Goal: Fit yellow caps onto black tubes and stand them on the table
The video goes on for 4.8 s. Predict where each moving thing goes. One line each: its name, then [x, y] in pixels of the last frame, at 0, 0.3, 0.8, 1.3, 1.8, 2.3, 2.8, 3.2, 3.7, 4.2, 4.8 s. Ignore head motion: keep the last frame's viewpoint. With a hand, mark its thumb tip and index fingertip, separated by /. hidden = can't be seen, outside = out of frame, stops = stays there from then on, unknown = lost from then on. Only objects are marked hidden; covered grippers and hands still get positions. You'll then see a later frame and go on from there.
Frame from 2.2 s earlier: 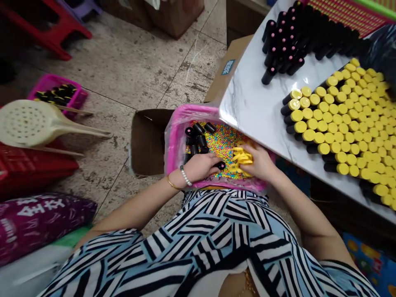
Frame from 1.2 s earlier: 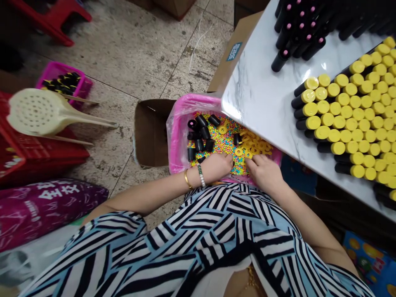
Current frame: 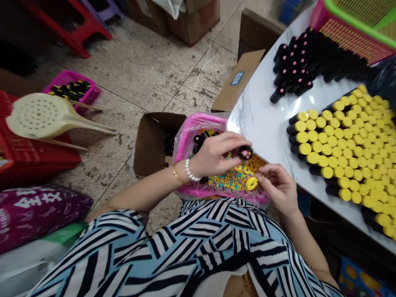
black tube: [244, 153] [249, 131] [248, 140] [244, 151] [250, 153] [252, 135] [252, 136] [249, 137] [253, 137] [250, 137] [248, 137]
yellow cap: [252, 183] [253, 178] [262, 169] [264, 170] [267, 166] [260, 133] [259, 134] [256, 136] [256, 133] [257, 135] [254, 134]
left hand: [244, 156]/[253, 147] [247, 134]/[254, 126] [252, 147]/[254, 136] [243, 154]/[251, 144] [248, 155]/[259, 145] [254, 142]/[258, 131] [252, 141]/[258, 132] [252, 142]/[258, 131] [258, 132]/[265, 130] [263, 142]/[263, 131] [260, 142]/[261, 132]
right hand: [260, 178]/[258, 173] [258, 176]/[255, 170] [268, 169]/[265, 163] [269, 168]/[267, 162] [272, 163]/[270, 159] [267, 133]/[267, 129] [262, 129]/[262, 127] [260, 130]/[261, 129] [260, 131]/[260, 131] [270, 133]/[268, 130] [255, 126]/[256, 126]

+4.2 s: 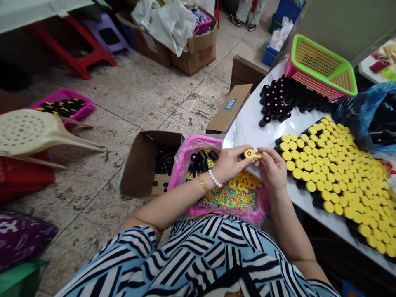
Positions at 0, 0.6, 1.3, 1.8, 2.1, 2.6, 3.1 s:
black tube: [244, 155] [241, 155] [261, 143] [297, 126] [303, 127] [303, 127] hidden
yellow cap: [249, 153] [247, 153] [266, 142] [304, 121] [306, 123] [306, 123] hidden
cluster of yellow-capped black tubes: [335, 173] [335, 173] [335, 173] [335, 173] [353, 183] [349, 182] [349, 180]
left hand: [254, 160]/[254, 150] [252, 160]/[253, 151] [246, 165]/[246, 147] [283, 139]/[279, 131] [302, 121]/[294, 115] [318, 115]/[311, 115] [318, 115]/[314, 116]
right hand: [260, 152]/[259, 150] [247, 146]/[249, 146] [266, 143]/[266, 134] [298, 120]/[301, 118] [321, 153]/[330, 140] [314, 164]/[328, 150] [308, 151]/[322, 137]

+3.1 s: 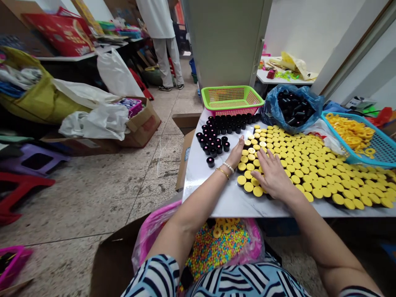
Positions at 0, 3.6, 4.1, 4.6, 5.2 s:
cluster of yellow-capped black tubes: [303, 163] [302, 167] [304, 165] [304, 166] [278, 161]
right hand: [252, 170]/[256, 151] [264, 139]/[271, 130] [261, 154]/[266, 141] [262, 153]/[268, 139] [271, 177]/[276, 154]

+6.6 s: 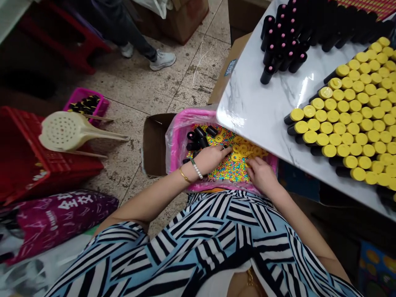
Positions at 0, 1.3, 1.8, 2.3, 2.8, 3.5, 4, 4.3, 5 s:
black tube: [225, 148] [222, 162] [221, 166] [226, 159] [234, 122] [235, 122] [235, 122] [234, 121] [238, 123]
yellow cap: hidden [251, 169] [250, 172] [249, 168] [240, 119] [242, 118] [242, 119] [240, 117] [246, 119]
left hand: [225, 156]/[232, 149] [221, 165]/[229, 157] [217, 168]/[226, 163] [230, 163]/[234, 154] [242, 124]/[245, 119] [242, 127]/[243, 122] [241, 126]/[242, 124] [243, 120]/[245, 125] [248, 126]/[250, 118]
right hand: [247, 167]/[246, 162] [251, 170]/[249, 169] [250, 172]/[247, 172] [249, 167]/[249, 160] [243, 113]/[243, 109] [243, 111]/[242, 111] [243, 111]/[243, 112] [243, 110]/[242, 115] [257, 118]/[255, 112]

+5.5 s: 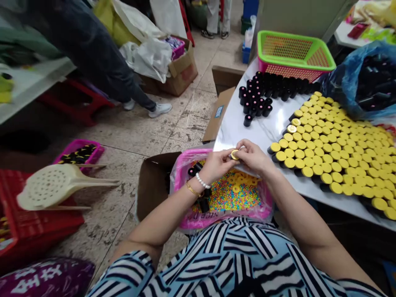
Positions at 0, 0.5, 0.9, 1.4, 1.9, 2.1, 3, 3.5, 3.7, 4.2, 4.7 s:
black tube: [230, 157] [235, 157] [234, 158] [234, 162] [272, 138] stops
yellow cap: [235, 154] [240, 154] [241, 155] [240, 156] [277, 136] stops
black tube: hidden hidden hidden hidden hidden hidden hidden [213, 167] [215, 170] [219, 176] hidden
left hand: [240, 163]/[242, 155] [241, 160]/[240, 149] [245, 160]/[245, 151] [241, 163]/[245, 156] [273, 141]/[278, 135] [252, 143]/[256, 135] [215, 193]/[219, 188] [213, 169]/[212, 165] [218, 171]/[216, 167] [218, 175]/[219, 172] [226, 181]/[226, 180]
right hand: [234, 154]/[238, 151] [247, 155]/[249, 146] [242, 154]/[243, 147] [241, 153]/[242, 147] [255, 184]/[254, 176] [262, 192]/[260, 185] [235, 195]/[234, 188] [244, 186]/[244, 177] [243, 186]/[246, 179] [246, 181]/[248, 173] [245, 183]/[244, 176]

